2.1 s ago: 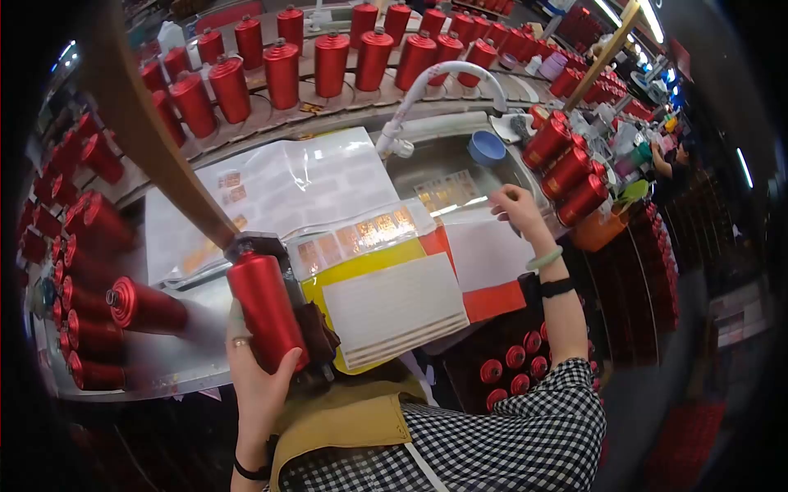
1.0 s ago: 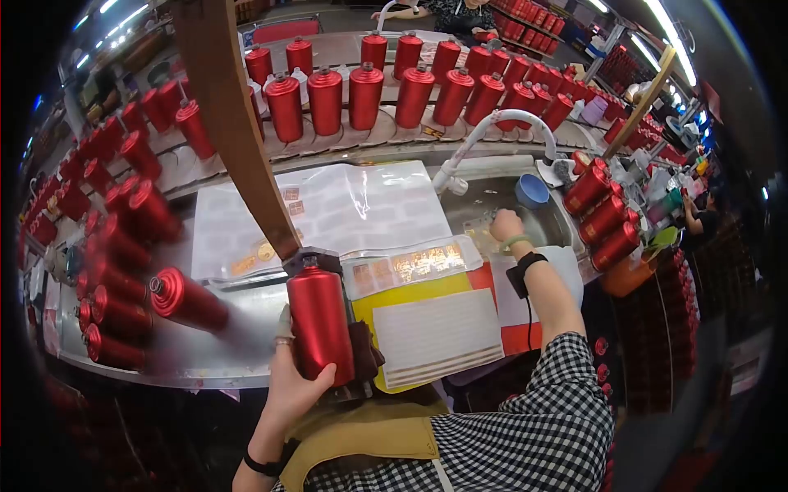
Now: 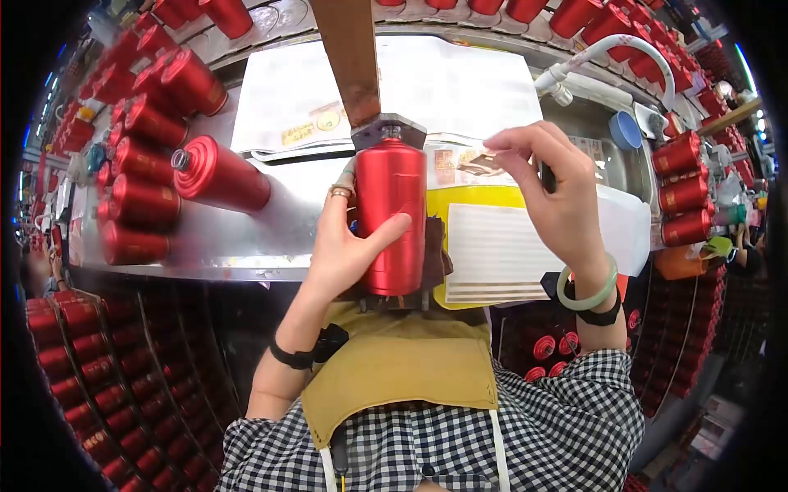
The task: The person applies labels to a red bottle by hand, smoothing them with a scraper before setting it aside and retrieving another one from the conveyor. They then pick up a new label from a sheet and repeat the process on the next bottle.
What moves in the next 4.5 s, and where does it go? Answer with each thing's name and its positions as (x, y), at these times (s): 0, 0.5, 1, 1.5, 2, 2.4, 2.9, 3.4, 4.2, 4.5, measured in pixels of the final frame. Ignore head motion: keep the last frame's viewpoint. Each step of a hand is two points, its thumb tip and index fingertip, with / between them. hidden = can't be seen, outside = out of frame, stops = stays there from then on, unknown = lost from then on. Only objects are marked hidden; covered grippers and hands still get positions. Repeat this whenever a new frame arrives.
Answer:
gold character decal: (478, 162) (399, 216) (390, 189) (392, 193) (390, 193) (391, 193) (390, 193) (393, 195) stops
dark green scraper: (545, 175) (449, 180) (439, 159) (440, 157) (436, 155) (439, 156) (439, 156) (462, 172) (453, 181) (450, 185)
left hand: (395, 215)/(360, 160) (363, 195)/(367, 163) unknown
right hand: (506, 162)/(498, 150) (409, 190)/(397, 169) (397, 163)/(390, 140) (398, 163)/(394, 138) (394, 161)/(392, 135) (396, 161)/(392, 136) (397, 160)/(394, 137) (427, 144)/(420, 128) unknown

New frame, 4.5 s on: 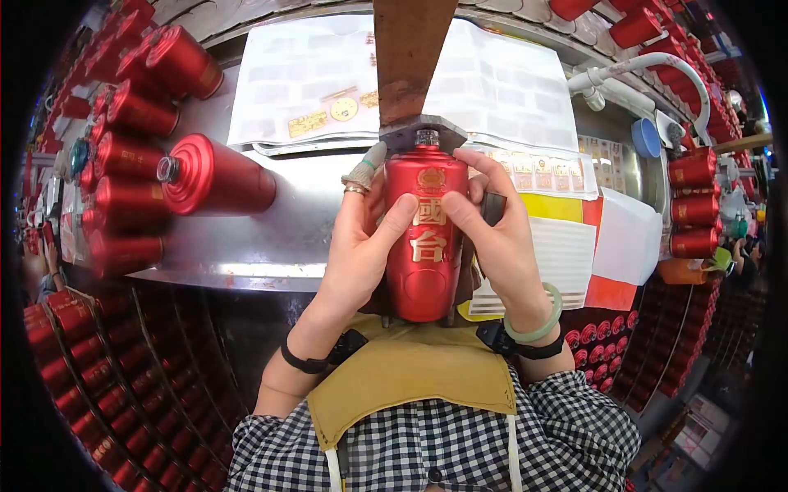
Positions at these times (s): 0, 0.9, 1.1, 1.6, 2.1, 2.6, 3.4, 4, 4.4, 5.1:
red bottle: (425, 231) (426, 233) (423, 237) (424, 234) (424, 235) (424, 235) (426, 234) (426, 235) (424, 243) (458, 249)
gold character decal: (430, 216) (430, 216) (428, 227) (428, 213) (427, 214) (426, 214) (429, 213) (430, 217) (419, 219) (445, 230)
dark green scraper: (492, 208) (493, 176) (424, 206) (489, 228) (486, 235) (485, 234) (499, 216) (462, 190) (439, 180) hidden
left hand: (411, 199)/(382, 148) (433, 220)/(383, 147) (434, 224)/(383, 148) (416, 235)/(390, 176) (415, 236)/(387, 171) (419, 238)/(390, 173) (412, 218)/(389, 163) (398, 157)/(403, 140) (330, 182)/(357, 152) (443, 304)/(410, 211)
right hand: (438, 206)/(455, 155) (500, 177)/(508, 130) (462, 196)/(427, 181) (441, 238)/(454, 178) (439, 239)/(453, 180) (438, 241)/(456, 182) (505, 206)/(508, 183) (481, 193)/(462, 161) (450, 176)/(446, 152) (649, 257)/(661, 263)

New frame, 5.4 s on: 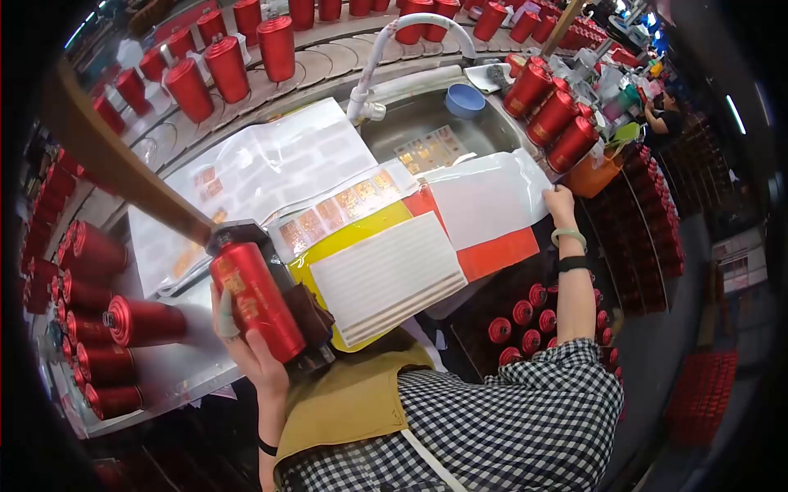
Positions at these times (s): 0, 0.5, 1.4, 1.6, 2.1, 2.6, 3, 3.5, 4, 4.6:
white-backed decal sheet: (490, 198) (465, 196) (452, 158) (439, 163) (445, 171) (446, 173) (446, 169) (441, 138) (487, 125) (482, 210)
left hand: (248, 328)/(224, 291) (239, 335)/(220, 291) (266, 343)/(211, 310) (264, 344)/(211, 307) (265, 344)/(217, 303) (265, 349)/(215, 314) (265, 345)/(218, 310) (264, 349)/(218, 306) (262, 350)/(218, 303) (257, 352)/(217, 302)
right hand: (541, 190)/(543, 194) (482, 190)/(486, 181) (492, 150)/(497, 147) (453, 144)/(455, 139) (443, 162)/(445, 150) (450, 166)/(445, 151) (454, 166)/(451, 156) (458, 122)/(454, 121) (520, 99)/(513, 93) (484, 163)/(478, 146)

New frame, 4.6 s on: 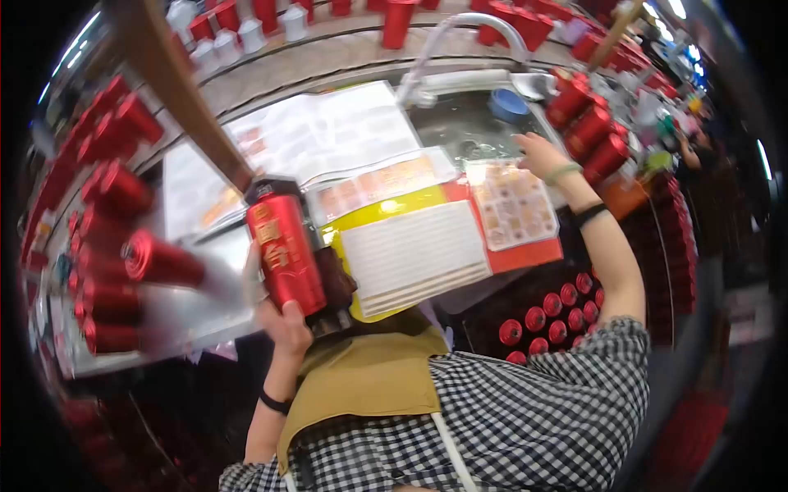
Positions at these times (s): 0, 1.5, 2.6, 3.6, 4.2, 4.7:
red bottle: (286, 253) (274, 255) stops
dark green scraper: hidden (307, 203) (315, 242) hidden hidden hidden
white-backed decal sheet: (512, 204) (447, 188) stops
gold strip decal with round emblem: (222, 207) (222, 207) (222, 207) (222, 207) (222, 207) (245, 200)
left hand: (289, 298)/(253, 247) (253, 241)/(243, 216) (294, 277)/(274, 217) (188, 258)/(221, 227) (231, 203)/(223, 208) (224, 222)/(203, 205)
right hand: (520, 162)/(516, 145) (315, 204)/(302, 184) (326, 241)/(316, 229) (289, 318)/(272, 321) (285, 146)/(314, 140) (285, 169)/(285, 163)

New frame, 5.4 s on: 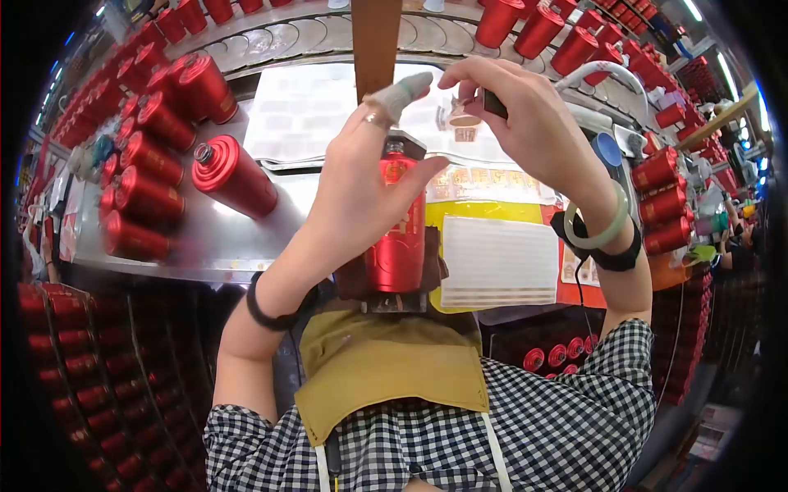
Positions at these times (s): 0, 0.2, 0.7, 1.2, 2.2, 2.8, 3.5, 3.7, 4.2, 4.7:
gold character decal: (405, 203) (405, 203) (405, 203) (405, 203) (405, 203) (405, 203) (405, 203) (405, 203) (405, 203) (434, 204)
dark green scraper: (494, 105) (532, 130) (489, 255) (463, 255) (469, 251) (466, 250) (464, 250) (464, 250) (481, 250) (459, 257)
gold strip decal with round emblem: (459, 118) (476, 164) (390, 255) (382, 260) (400, 258) (398, 259) (397, 260) (396, 260) (399, 260) (406, 260)
left hand: (437, 155)/(423, 87) (458, 152)/(457, 107) (366, 250)/(358, 204) (363, 257)/(356, 230) (371, 245)/(369, 234) (378, 248)/(373, 235) (381, 249)/(375, 235) (380, 249)/(373, 234) (381, 249)/(372, 233) (389, 252)/(378, 233)
right hand: (477, 107)/(457, 81) (486, 153)/(479, 105) (456, 267)/(456, 265) (435, 257)/(437, 254) (440, 253)/(443, 250) (440, 251)/(443, 250) (439, 250)/(442, 249) (439, 250)/(442, 249) (438, 260)/(450, 222) (423, 290)/(441, 216)

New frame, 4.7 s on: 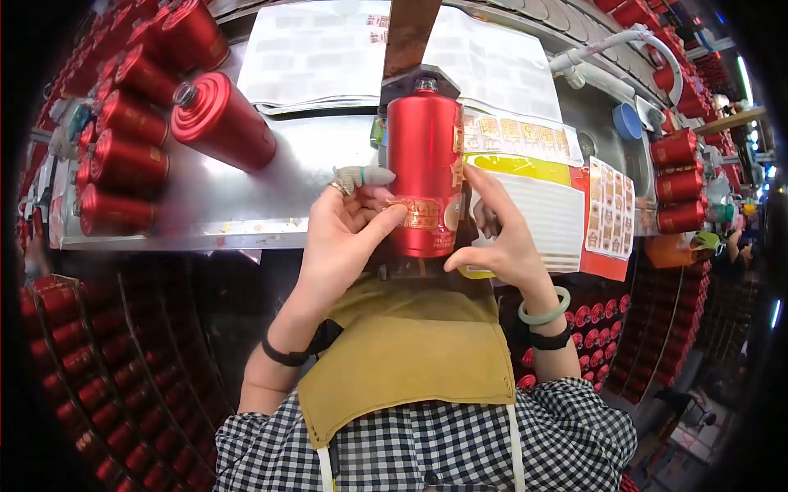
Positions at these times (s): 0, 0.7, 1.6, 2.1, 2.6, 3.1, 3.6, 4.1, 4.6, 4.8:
left hand: (397, 208)/(383, 185) (387, 204)/(376, 182) (389, 216)/(379, 185) (385, 212)/(375, 182) (384, 205)/(373, 182) (388, 205)/(374, 184) (390, 206)/(377, 185) (391, 206)/(376, 190) (376, 212)/(356, 177) (428, 272)/(404, 202)
right hand: (441, 262)/(463, 167) (438, 212)/(449, 168) (445, 214)/(444, 170) (439, 212)/(446, 165) (436, 210)/(442, 166) (431, 211)/(444, 166) (432, 212)/(447, 167) (437, 214)/(444, 171) (435, 214)/(442, 177) (431, 212)/(444, 171)

